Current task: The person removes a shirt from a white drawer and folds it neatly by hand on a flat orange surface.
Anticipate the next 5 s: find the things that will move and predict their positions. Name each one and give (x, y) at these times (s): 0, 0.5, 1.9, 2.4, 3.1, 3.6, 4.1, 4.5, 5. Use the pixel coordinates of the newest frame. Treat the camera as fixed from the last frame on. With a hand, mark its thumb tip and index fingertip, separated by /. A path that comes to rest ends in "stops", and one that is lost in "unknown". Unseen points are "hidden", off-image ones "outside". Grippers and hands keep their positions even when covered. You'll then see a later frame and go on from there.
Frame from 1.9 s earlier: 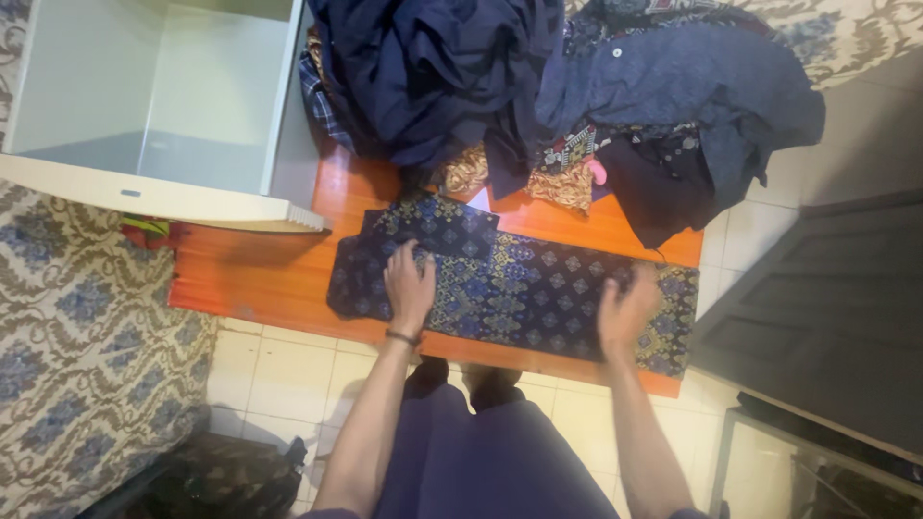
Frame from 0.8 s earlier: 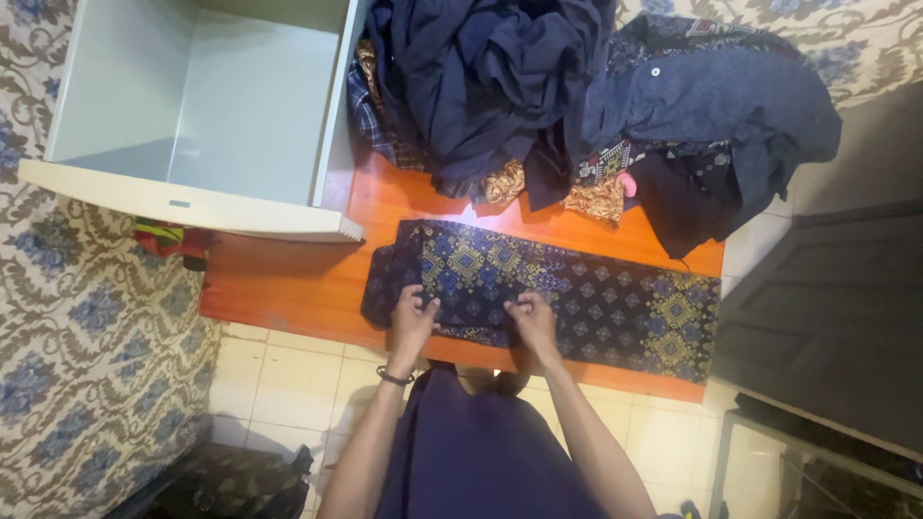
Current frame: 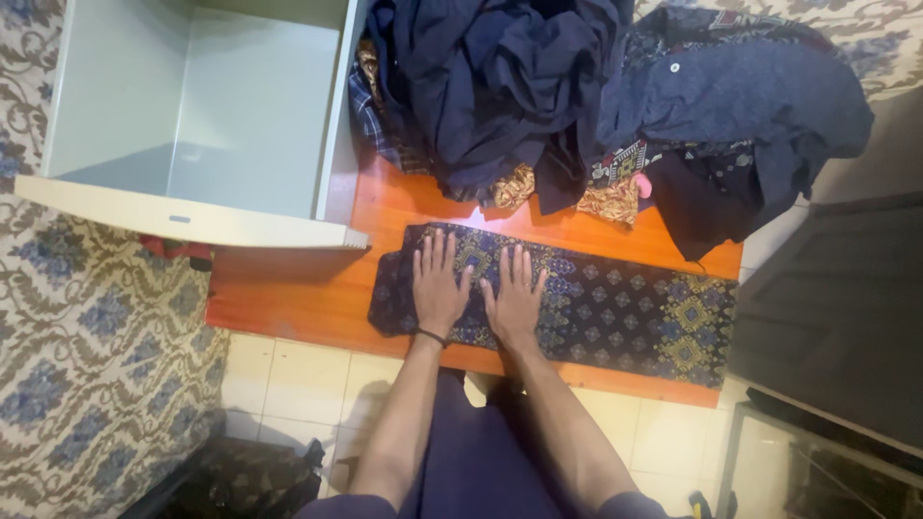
left hand: (468, 268)/(448, 234) (446, 262)/(424, 228) (726, 329)/(715, 319) (676, 315)/(671, 304) (624, 313)/(617, 287) (634, 314)/(628, 284) (655, 317)/(652, 285) stops
right hand: (483, 283)/(508, 251) (531, 301)/(552, 269) (733, 321)/(743, 315) (701, 332)/(690, 317) (654, 326)/(672, 296) (656, 317)/(666, 292) (658, 296)/(682, 270) (656, 294)/(684, 267) (687, 313)/(686, 311)

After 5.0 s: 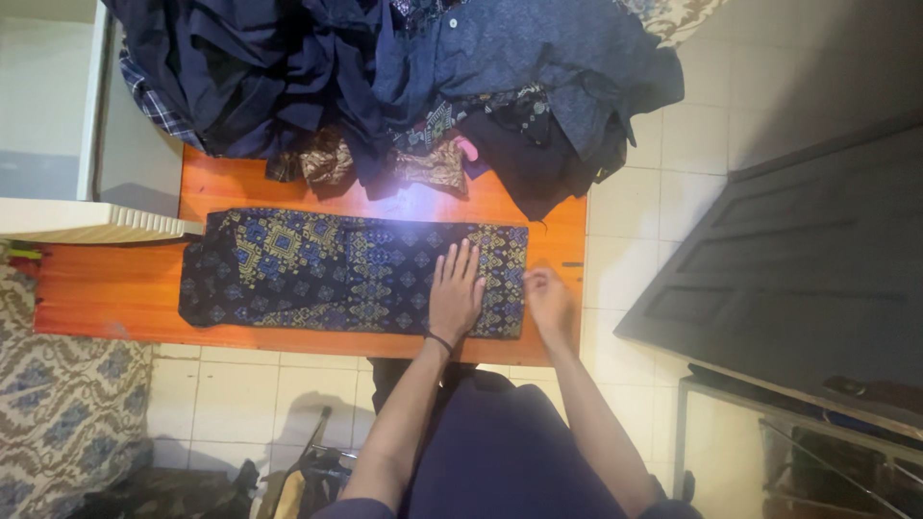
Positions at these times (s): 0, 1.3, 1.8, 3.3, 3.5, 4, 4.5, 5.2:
navy and gold batik shirt: (361, 275) (406, 279) (357, 281) (337, 269) stops
left hand: (483, 279)/(474, 247) (534, 265)/(527, 256) (385, 255)/(389, 249) (321, 255)/(305, 222) (323, 257)/(305, 225) (322, 257)/(309, 225) (320, 253)/(307, 222) (318, 236)/(309, 201)
right hand: (529, 276)/(534, 275) (524, 286)/(532, 280) (396, 289)/(402, 274) (361, 259)/(378, 227) (346, 239)/(356, 205) (348, 215)/(358, 217) (354, 215)/(363, 207) (384, 242)/(407, 211)

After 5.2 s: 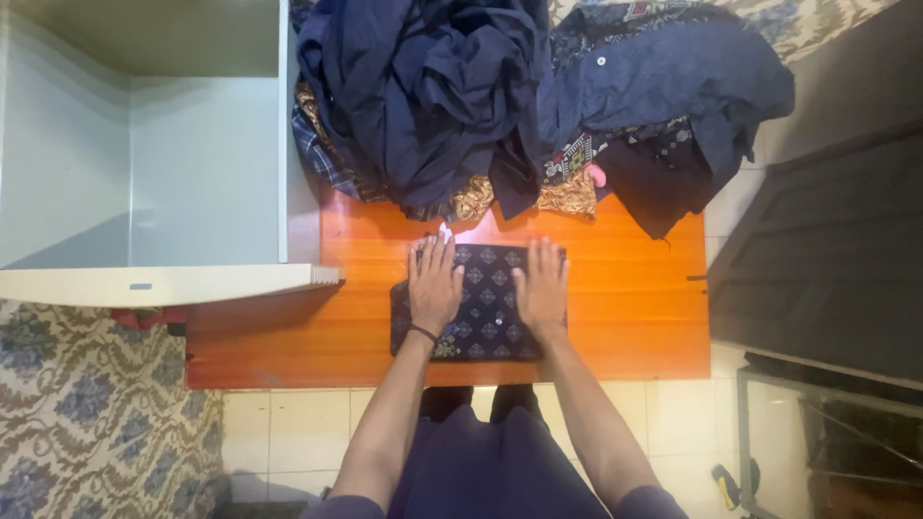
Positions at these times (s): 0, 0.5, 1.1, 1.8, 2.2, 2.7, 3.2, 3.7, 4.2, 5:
navy and gold batik shirt: (483, 301) (479, 304) (486, 305) (500, 296) (507, 291) (517, 314) (510, 290) (463, 284) (494, 285) (496, 288)
left hand: (460, 268)/(448, 235) (486, 316)/(476, 282) (450, 329)/(446, 302) (447, 326)/(422, 310) (451, 314)/(444, 302) (462, 319)/(428, 253) (447, 274)/(451, 262) (391, 291)/(370, 289) (429, 308)/(418, 304) (440, 313)/(434, 317)
right hand: (516, 268)/(536, 237) (500, 312)/(515, 279) (527, 314)/(537, 284) (485, 345)/(483, 306) (477, 363)/(469, 315) (565, 321)/(541, 290) (544, 240)/(547, 213) (520, 314)/(546, 297) (556, 287)/(556, 289) (563, 299)/(581, 292)

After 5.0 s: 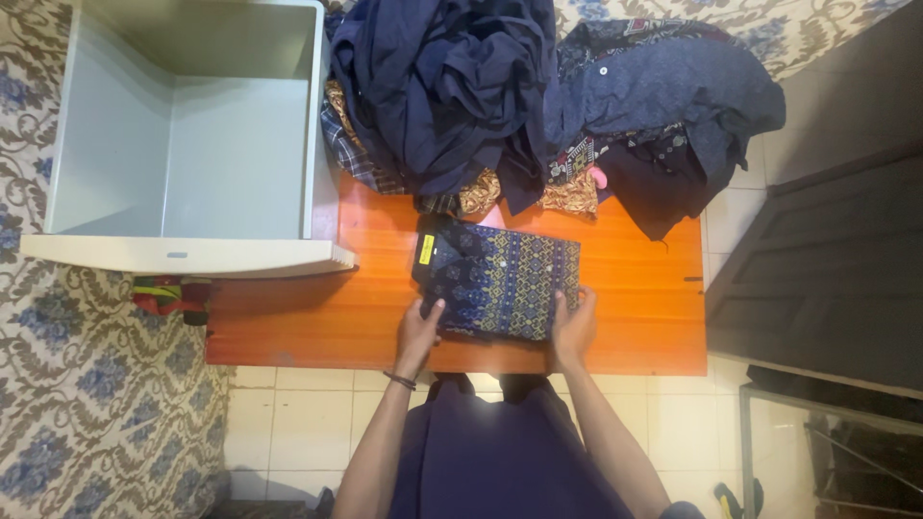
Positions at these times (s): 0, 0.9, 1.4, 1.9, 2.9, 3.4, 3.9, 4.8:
navy and gold batik shirt: (496, 280) (508, 286) (543, 285) (571, 297) (571, 301) (551, 298) (537, 297) (549, 266)
left hand: (442, 300)/(436, 305) (457, 308)/(457, 297) (436, 312)/(436, 304) (427, 311)/(426, 302) (469, 334)/(459, 315) (382, 298)/(377, 300) (381, 313)/(359, 307) (414, 197)/(428, 176)
right hand: (560, 294)/(578, 289) (468, 282)/(468, 258) (643, 272)/(649, 258) (698, 309)/(704, 301) (631, 321)/(659, 301) (656, 297)/(663, 294) (650, 299)/(659, 296) (736, 165)/(736, 160)

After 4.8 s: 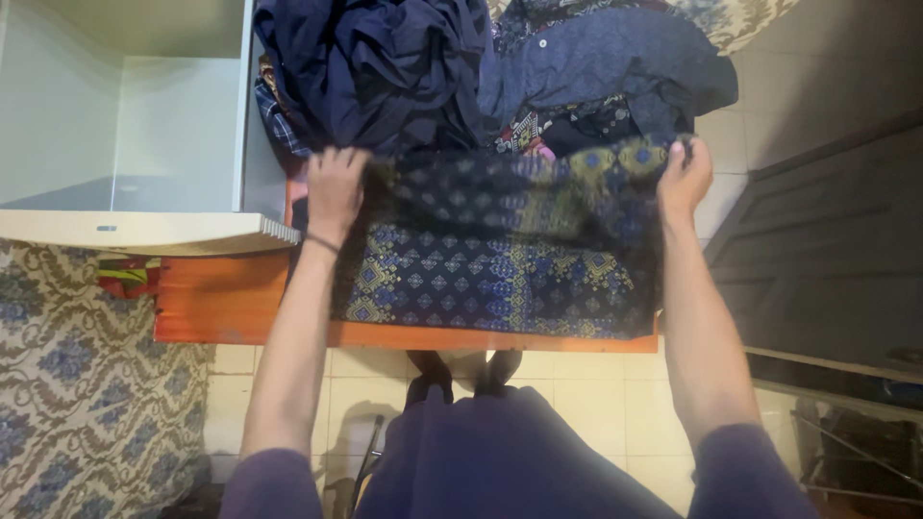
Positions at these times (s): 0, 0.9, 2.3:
left hand: (353, 179)/(365, 158) (432, 311)/(424, 277) (408, 250)/(404, 239)
right hand: (678, 145)/(680, 141) (547, 314)/(569, 286) (580, 274)/(596, 256)

